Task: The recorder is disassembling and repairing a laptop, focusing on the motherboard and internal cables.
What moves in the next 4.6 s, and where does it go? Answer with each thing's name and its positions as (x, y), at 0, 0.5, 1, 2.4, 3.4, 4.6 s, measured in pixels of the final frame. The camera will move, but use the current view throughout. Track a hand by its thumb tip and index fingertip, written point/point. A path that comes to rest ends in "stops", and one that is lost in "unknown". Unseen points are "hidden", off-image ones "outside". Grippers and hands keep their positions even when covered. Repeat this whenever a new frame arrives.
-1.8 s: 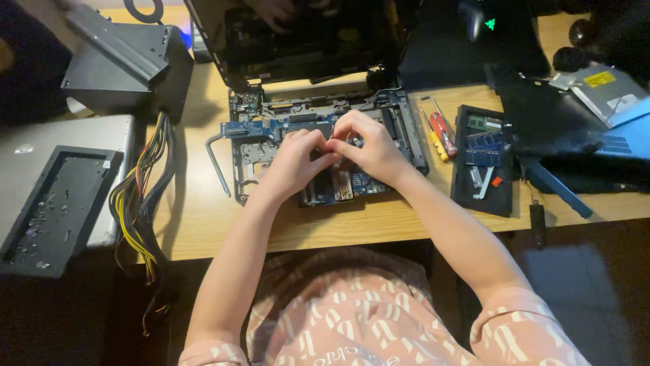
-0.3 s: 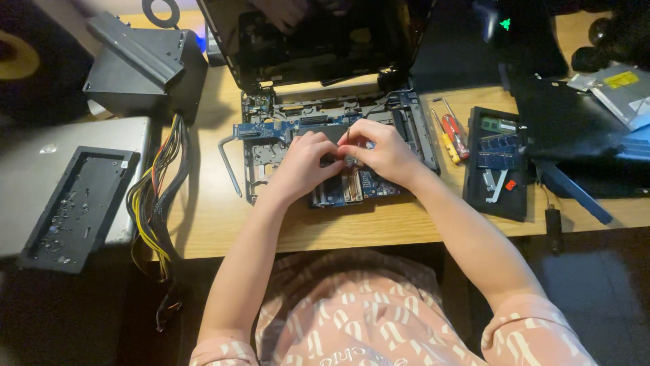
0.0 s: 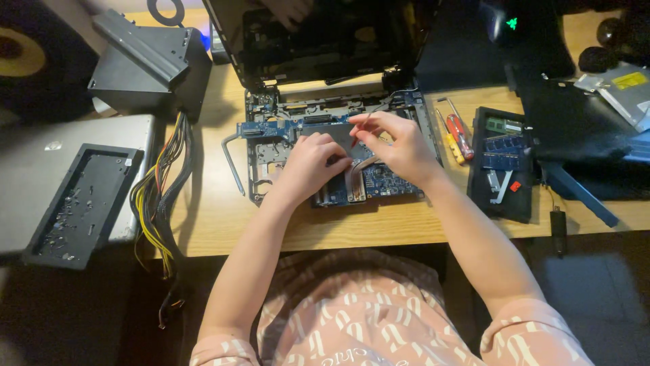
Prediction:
small thin red screwdriver: (359, 133) (410, 163) (397, 161) (412, 163) (405, 157) (405, 161)
left hand: (347, 164)/(342, 159) (263, 161)/(263, 141) (87, 177)/(73, 161) (380, 213)/(382, 191) (388, 190)/(383, 181) (396, 176)/(393, 171)
right hand: (360, 136)/(354, 120) (412, 164)/(409, 151) (402, 161)/(399, 154) (413, 166)/(409, 156) (405, 156)/(402, 152) (405, 157)/(407, 153)

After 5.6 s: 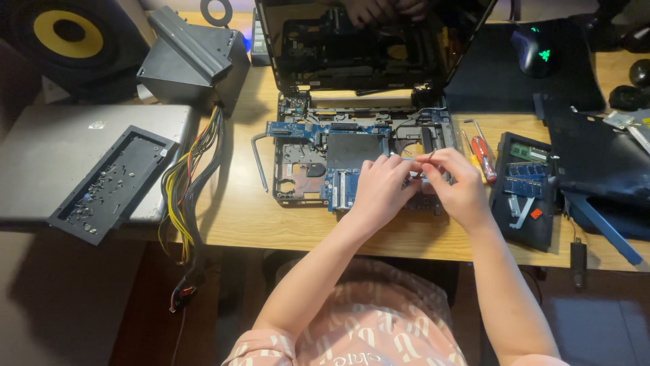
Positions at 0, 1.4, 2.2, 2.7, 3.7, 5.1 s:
small thin red screwdriver: (424, 166) (441, 160) (385, 176) (379, 183) (371, 191) (375, 196)
left hand: (418, 184)/(412, 175) (228, 128)/(239, 112) (377, 216)/(370, 176) (367, 209)/(365, 189) (364, 205)/(362, 194) (366, 206)/(363, 199)
right hand: (423, 168)/(423, 161) (446, 157)/(449, 161) (390, 176)/(389, 168) (376, 189)/(381, 179) (374, 199)/(368, 193) (376, 195)/(373, 195)

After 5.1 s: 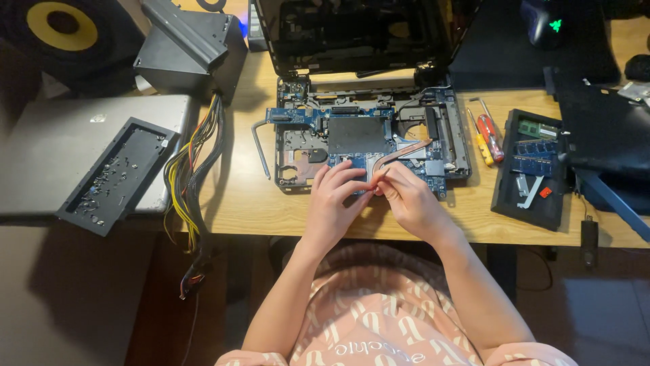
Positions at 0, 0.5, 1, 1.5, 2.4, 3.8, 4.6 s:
small thin red screwdriver: (377, 184) (375, 183) (369, 183) (369, 179) (371, 180) (371, 179) (411, 160)
right hand: (378, 183)/(375, 183) (375, 183)/(379, 175) (368, 192)/(368, 174) (372, 186)/(373, 177) (371, 184)/(379, 176) (375, 186)/(373, 176) (407, 165)/(408, 142)

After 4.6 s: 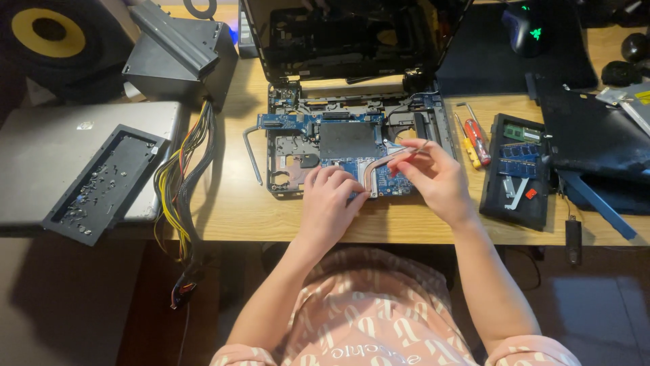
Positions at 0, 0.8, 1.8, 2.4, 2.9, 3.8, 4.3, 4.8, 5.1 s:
black rectangular screw tray: (107, 184) (107, 184) (107, 184) (71, 149) (81, 135) (206, 211) (208, 187) (222, 161) (226, 155)
small thin red screwdriver: (404, 160) (405, 162) (397, 161) (392, 161) (393, 161) (330, 156) (306, 124) (283, 93) (269, 75)
large L-shaped metal hex key: (251, 153) (251, 153) (251, 153) (251, 153) (251, 153) (251, 153) (244, 109) (243, 91) (238, 106)
left hand: (366, 195)/(359, 192) (362, 193)/(357, 192) (125, 124)/(124, 103) (126, 129)/(102, 115) (135, 148)/(80, 103) (255, 220)/(217, 204) (260, 191)/(217, 176) (264, 164)/(224, 148) (252, 149)/(220, 141)
right hand: (400, 165)/(401, 142) (404, 165)/(402, 157) (397, 166)/(398, 161) (390, 163)/(391, 158) (391, 162)/(392, 158) (339, 158)/(332, 156) (260, 128)/(271, 127) (265, 104)/(272, 98) (282, 78)/(273, 76)

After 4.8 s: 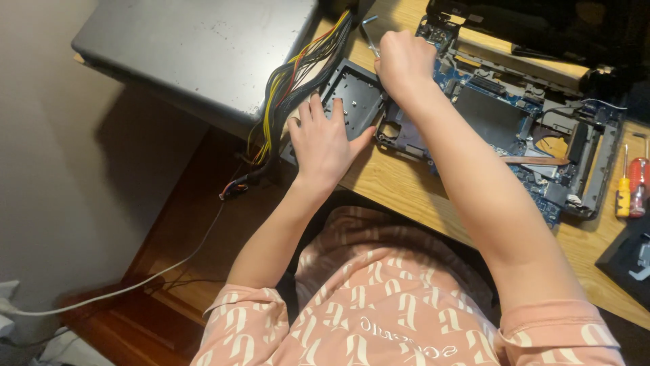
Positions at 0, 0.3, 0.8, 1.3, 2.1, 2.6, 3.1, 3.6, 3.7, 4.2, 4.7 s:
black rectangular screw tray: (334, 118) (339, 112) (346, 138) stops
small thin red screwdriver: (426, 58) (417, 32) (565, 130) (547, 124) (540, 117) (543, 122) (545, 114) (547, 116) (545, 118) (536, 121) (543, 115)
large L-shaped metal hex key: (370, 41) (376, 61) stops
left hand: (370, 132)/(335, 102) (365, 112)/(333, 93) (420, 138)/(412, 109) (480, 196)/(492, 166) (506, 146)/(510, 129) (518, 147)/(517, 137) (517, 144)/(512, 137) (519, 145)/(513, 135) (520, 143)/(515, 136) (517, 143)/(510, 135) (519, 142)/(510, 138)
right hand: (384, 61)/(393, 57) (431, 39)/(420, 34) (577, 110)/(564, 116) (555, 110)/(546, 114) (534, 117)/(544, 117) (536, 123)/(540, 120) (533, 117)/(541, 115) (539, 124)/(539, 112) (538, 124)/(546, 113) (532, 123)/(541, 114) (538, 119)/(548, 115)

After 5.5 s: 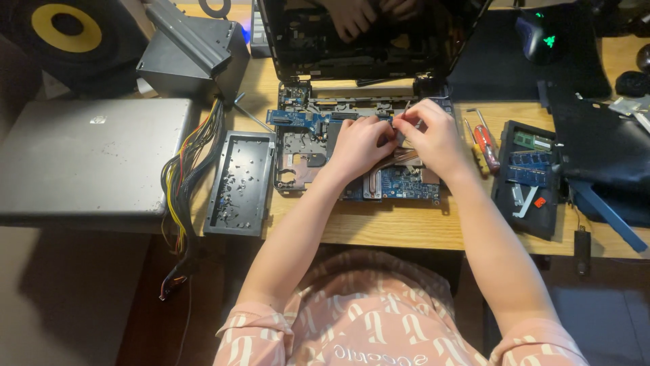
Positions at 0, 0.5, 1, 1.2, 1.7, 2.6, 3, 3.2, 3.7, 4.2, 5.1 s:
small thin red screwdriver: (400, 117) (401, 120) (421, 133) (420, 133) (422, 134) (420, 137) (413, 129) (423, 131) hidden hidden hidden
copper heat pipe heatsink: (395, 160) (395, 160) (395, 160) (395, 160) (395, 160) (395, 160) (395, 160) (395, 160) (395, 160) (387, 151) (439, 125)
left hand: (393, 145)/(386, 141) (394, 147)/(388, 142) (389, 138)/(387, 136) (392, 133)/(390, 128) (391, 135)/(390, 130) (380, 133)/(379, 126) (229, 132)/(222, 132) (244, 133)/(241, 132) (351, 185)/(332, 144) (371, 197)/(355, 145) (372, 201)/(362, 149)
right hand: (399, 123)/(402, 119) (402, 122)/(398, 117) (426, 127)/(423, 123) (424, 128)/(421, 124) (425, 129)/(423, 126) (423, 132)/(421, 129) (414, 131)/(412, 129) (424, 130)/(420, 130) (416, 158)/(416, 140) (398, 166)/(397, 137) (451, 134)/(453, 110)

